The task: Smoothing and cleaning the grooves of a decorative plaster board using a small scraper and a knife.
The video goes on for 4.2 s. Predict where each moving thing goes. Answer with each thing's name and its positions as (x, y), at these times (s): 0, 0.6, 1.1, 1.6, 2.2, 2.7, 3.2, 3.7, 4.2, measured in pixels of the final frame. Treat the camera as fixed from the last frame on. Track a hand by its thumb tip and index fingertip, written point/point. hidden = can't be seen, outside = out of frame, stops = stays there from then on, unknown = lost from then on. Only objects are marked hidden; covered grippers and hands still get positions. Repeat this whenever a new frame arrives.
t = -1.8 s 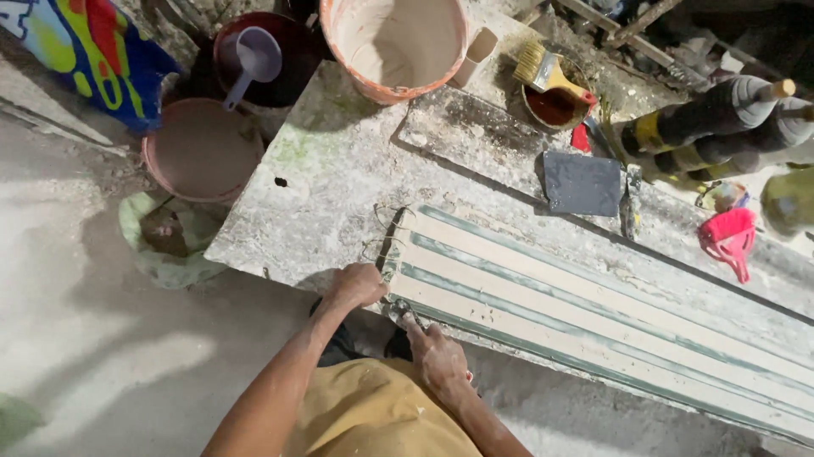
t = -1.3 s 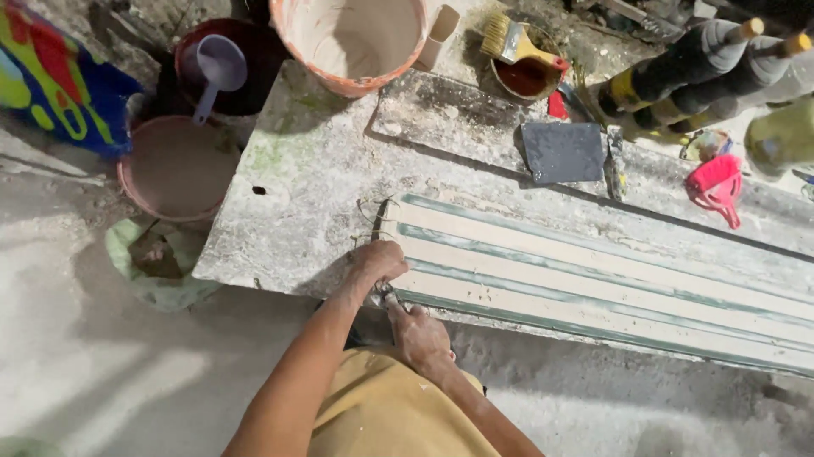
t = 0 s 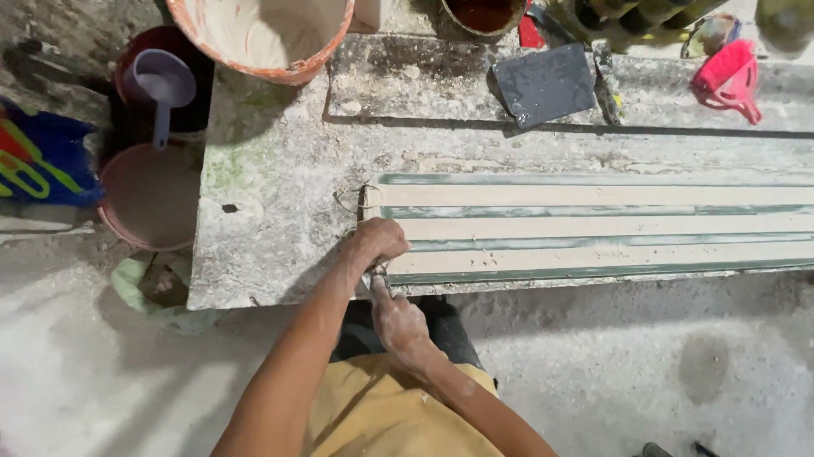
small metal scraper with a reddish-brown handle: (380, 289) (386, 282) (385, 294) (385, 296) (385, 306) (407, 278) (397, 270) (405, 261) (395, 254)
left hand: (398, 246)/(399, 249) (402, 241)/(401, 246) (400, 240)/(400, 245) (403, 241)/(402, 246) (399, 253)/(390, 262) (387, 306)/(382, 300) (376, 303)/(375, 293) (371, 239)/(360, 238) (426, 220)/(413, 228)
right hand: (378, 307)/(377, 282) (382, 302)/(386, 275) (380, 311)/(384, 288) (377, 308)/(382, 284) (382, 323)/(384, 298) (405, 294)/(398, 272) (392, 296)/(389, 265) (398, 285)/(399, 256) (390, 275)/(390, 252)

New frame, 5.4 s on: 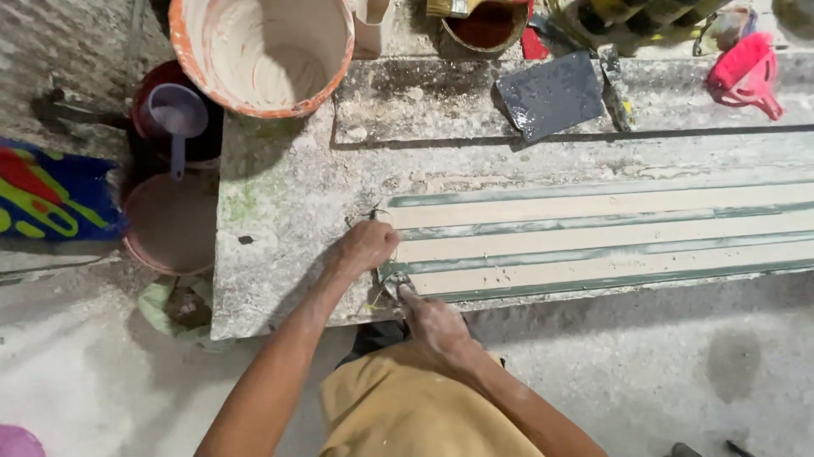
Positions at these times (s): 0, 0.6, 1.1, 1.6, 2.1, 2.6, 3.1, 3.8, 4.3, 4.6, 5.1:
small metal scraper with a reddish-brown handle: (406, 293) (397, 256) (392, 266) (389, 259) (439, 298) (429, 300) (390, 281) (380, 279) (417, 347) (388, 327) (397, 290)
left hand: (390, 243)/(384, 256) (415, 292)/(394, 285) (414, 296)/(408, 284) (390, 334)/(386, 328) (404, 282)/(374, 241) (386, 260)/(377, 262) (420, 243)/(412, 249) (415, 257)/(416, 251) (384, 288)/(373, 284) (419, 283)/(408, 287) (426, 283)/(417, 282)
right hand: (409, 315)/(402, 294) (391, 274)/(390, 256) (390, 282)/(388, 263) (394, 291)/(384, 265) (430, 304)/(425, 286) (431, 314)/(426, 291) (368, 319)/(392, 275) (372, 301)/(380, 277) (406, 356)/(417, 338) (379, 338)/(390, 317) (386, 312)/(391, 291)

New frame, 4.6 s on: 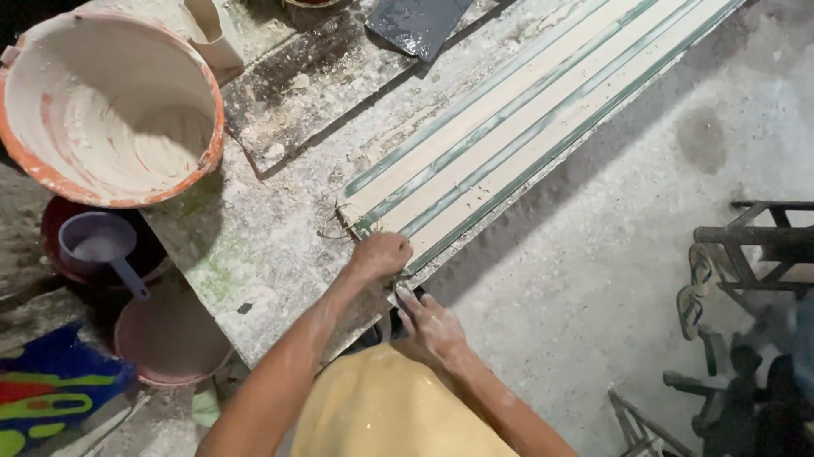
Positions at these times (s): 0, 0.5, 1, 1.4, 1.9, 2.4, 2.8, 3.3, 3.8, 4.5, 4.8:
small metal scraper with a reddish-brown handle: (406, 305) (393, 268) (394, 304) (390, 291) (378, 282) (345, 261) (349, 243) (346, 248) (340, 235) (346, 250) (348, 248)
left hand: (408, 250)/(401, 259) (414, 246)/(406, 249) (409, 243)/(405, 245) (352, 208)/(347, 202) (345, 216)/(345, 223) (362, 195)/(354, 198) (361, 194)/(356, 197) (364, 198)/(357, 201) (364, 199)/(356, 201) (362, 203)/(359, 206) (369, 202)/(362, 212)
right hand: (405, 319)/(402, 295) (396, 293)/(388, 272) (390, 313)/(389, 297) (383, 299)/(391, 298) (368, 291)/(378, 276) (348, 276)/(344, 248) (345, 258)/(339, 236) (348, 268)/(342, 247) (340, 249)/(336, 238) (338, 266)/(341, 248) (338, 260)/(347, 257)

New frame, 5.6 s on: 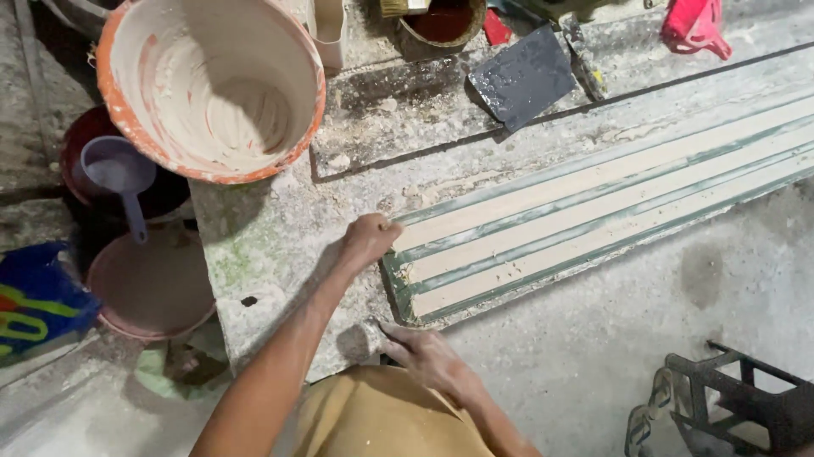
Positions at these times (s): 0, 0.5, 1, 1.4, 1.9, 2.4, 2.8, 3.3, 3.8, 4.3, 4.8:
small metal scraper with a reddish-brown handle: (385, 335) (393, 242) (387, 241) (379, 239) (407, 264) (489, 372) (470, 385) (482, 354) (481, 359) (439, 354) (449, 352)
left hand: (398, 228)/(385, 238) (411, 284)/(405, 270) (402, 287)/(399, 283) (409, 287)/(407, 280) (382, 285)/(380, 280) (385, 264)/(382, 271) (402, 252)/(397, 248) (371, 298)/(361, 306) (407, 323)/(390, 325) (402, 319)/(389, 324) (389, 305)/(380, 313)
right hand: (393, 339)/(381, 317) (387, 259)/(382, 242) (379, 258)/(378, 243) (376, 252)/(371, 237) (404, 277)/(401, 269) (494, 351)/(489, 337) (478, 370)/(467, 366) (483, 345)/(474, 340) (474, 351)/(469, 336) (439, 342)/(440, 345) (460, 339)/(474, 321)

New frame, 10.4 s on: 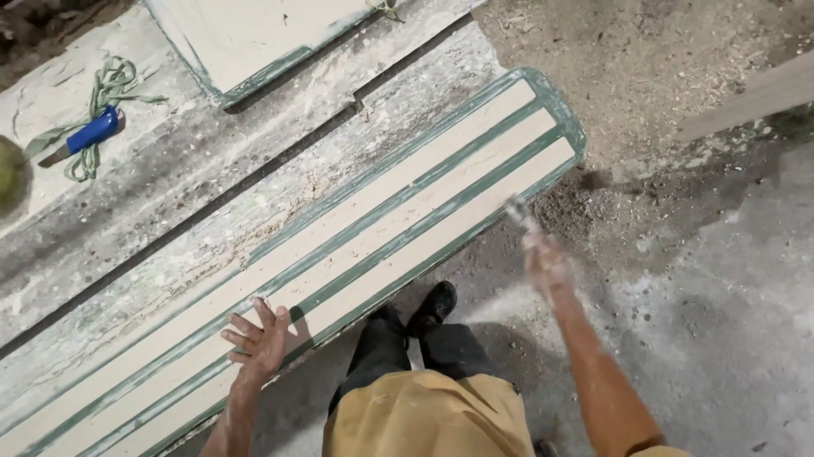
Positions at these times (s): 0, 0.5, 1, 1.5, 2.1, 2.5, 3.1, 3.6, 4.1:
small metal scraper with a reddish-brown handle: (529, 228) (563, 177) (585, 148) (612, 169) (710, 221) outside (553, 74) (466, 157) (321, 288)
left hand: (280, 308)/(252, 301) (266, 314)/(246, 298) (265, 298)/(250, 286) (272, 310)/(265, 289) (448, 177)/(402, 180) outside (373, 243)/(356, 283) (357, 254)/(349, 280) (330, 291)/(323, 306)
right hand: (518, 248)/(519, 241) (556, 189)/(562, 198) (571, 156)/(569, 135) (598, 163)/(603, 150) (715, 216)/(698, 219) outside (564, 83)/(535, 91) (481, 165)/(457, 173) (330, 295)/(313, 286)

